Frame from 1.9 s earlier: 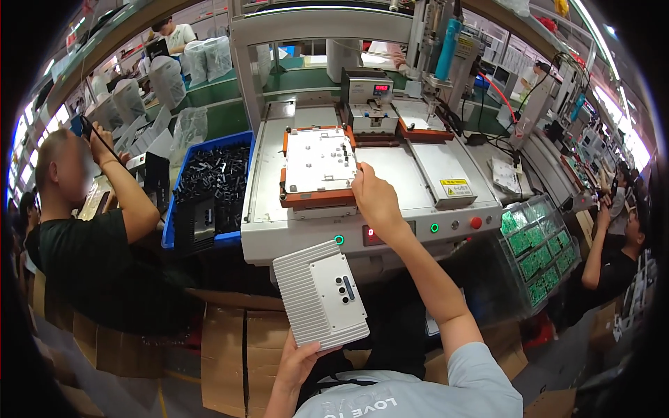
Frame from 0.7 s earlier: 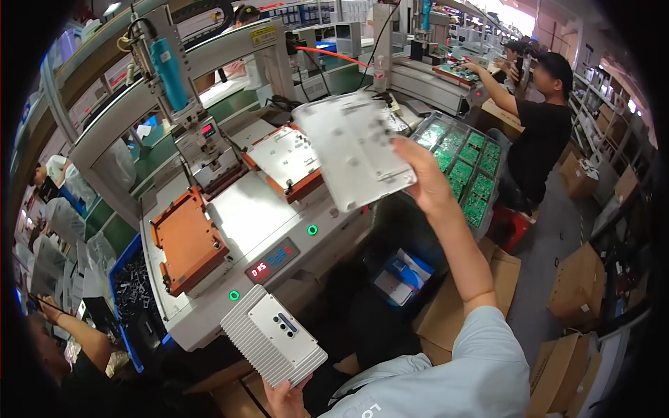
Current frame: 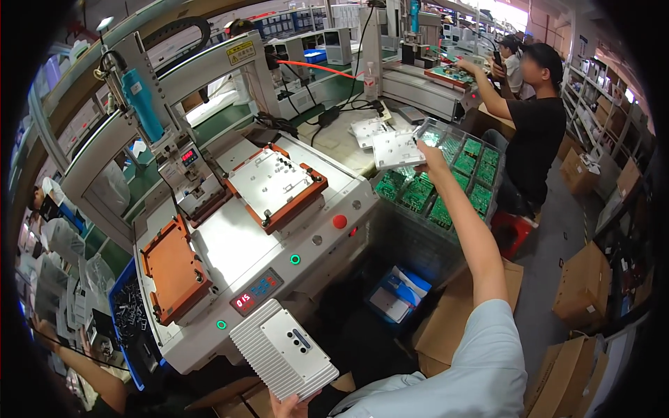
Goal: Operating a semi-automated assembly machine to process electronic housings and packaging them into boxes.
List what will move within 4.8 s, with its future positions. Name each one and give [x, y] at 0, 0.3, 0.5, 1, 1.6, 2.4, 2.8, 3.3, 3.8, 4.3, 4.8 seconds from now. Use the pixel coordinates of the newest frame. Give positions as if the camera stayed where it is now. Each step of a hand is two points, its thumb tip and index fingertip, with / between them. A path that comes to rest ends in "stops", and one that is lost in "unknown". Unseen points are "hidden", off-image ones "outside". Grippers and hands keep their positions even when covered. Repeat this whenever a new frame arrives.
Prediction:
white ribbed metal housing: [398, 149] [377, 131] stops
white ribbed metal housing: [283, 351] [285, 343] [286, 341] [295, 335] [271, 366] [264, 384] [300, 371] [308, 375] [307, 371] stops
left hand: [295, 396]/[279, 374] [303, 388]/[285, 365] [305, 385]/[288, 364] [308, 382]/[295, 358] [282, 411]/[271, 379] outside/[271, 404] [319, 417]/[301, 387] [324, 417]/[307, 389] [324, 414]/[305, 384] [324, 413]/[312, 386] [326, 411]/[314, 384]
right hand: [416, 140]/[410, 148] [395, 126]/[391, 130] [389, 125]/[386, 129] [393, 122]/[394, 122] [310, 339]/[286, 350] [329, 321]/[318, 317] [391, 314]/[394, 303] [391, 306]/[393, 300] [386, 307]/[389, 294] [384, 310]/[386, 291] [383, 299]/[383, 289]

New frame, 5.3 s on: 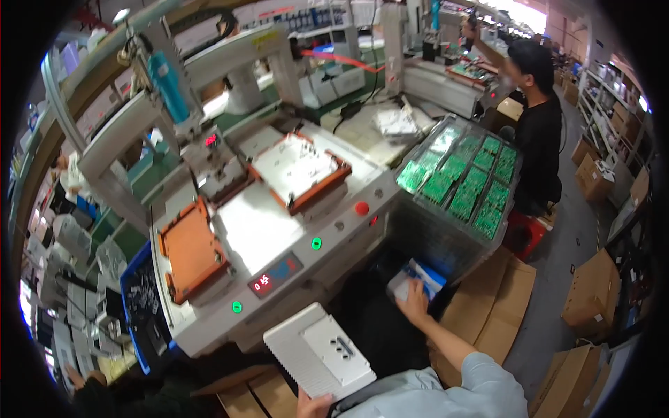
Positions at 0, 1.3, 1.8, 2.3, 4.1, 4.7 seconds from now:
white ribbed metal housing: [319, 353] [316, 369] [210, 291] [186, 243] [187, 247] [180, 251]
small white sheet: [400, 285] [340, 368] hidden hidden hidden hidden
left hand: [331, 399]/[316, 368] [302, 393]/[312, 373] [284, 346]/[240, 313] [206, 266]/[188, 254] [225, 277]/[188, 259] [225, 277]/[187, 259]
right hand: [397, 298]/[409, 276] [363, 368]/[334, 373] [259, 257]/[254, 236] [207, 209]/[218, 209] [201, 199]/[203, 196] [221, 254]/[218, 249]

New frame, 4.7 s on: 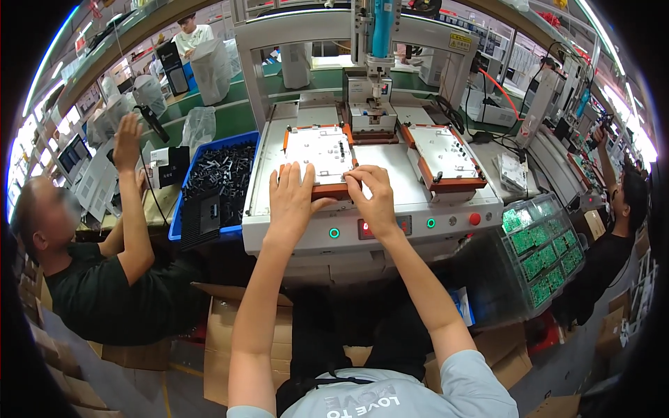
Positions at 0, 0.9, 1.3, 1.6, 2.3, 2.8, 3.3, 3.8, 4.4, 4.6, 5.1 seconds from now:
left hand: [331, 202]/[308, 166] [280, 188]/[280, 184] [281, 188]/[281, 183] [281, 188]/[278, 180] [272, 191]/[275, 181] [269, 192]/[269, 186] [272, 193]/[273, 189] unknown
right hand: [350, 181]/[349, 175] [350, 181]/[348, 176] [350, 181]/[348, 176] [349, 200]/[356, 180] [327, 256]/[333, 233] [330, 255]/[334, 234] [324, 266]/[333, 241] [324, 267]/[331, 243] [410, 225]/[424, 204] [484, 166]/[486, 164] [452, 129]/[457, 139]

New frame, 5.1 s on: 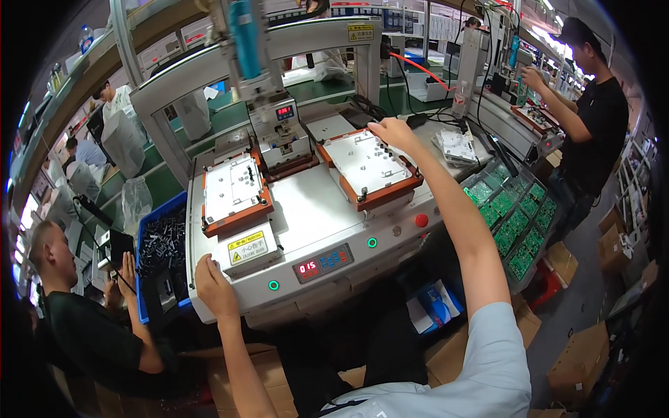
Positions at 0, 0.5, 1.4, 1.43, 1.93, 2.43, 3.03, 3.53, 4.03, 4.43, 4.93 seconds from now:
white ribbed metal housing: [367, 162] [367, 162] [365, 144] [364, 145] [426, 112] [458, 144] stops
left hand: [209, 262]/[210, 257] [208, 261]/[209, 256] [220, 261]/[217, 252] [219, 262]/[216, 252] [206, 260]/[205, 256] [216, 268]/[214, 261] [218, 259]/[217, 255] [245, 326]/[233, 313] [149, 323]/[159, 318] [156, 327]/[162, 320] [281, 375]/[280, 372]
right hand: [375, 127]/[384, 135] [382, 125]/[389, 140] [388, 136]/[390, 131] [385, 136]/[388, 129] [455, 126]/[452, 128] [478, 152]/[474, 149] [482, 149]/[479, 144] [381, 323]/[377, 318] [380, 317]/[376, 314] [377, 318]/[374, 313] [413, 348]/[411, 346]

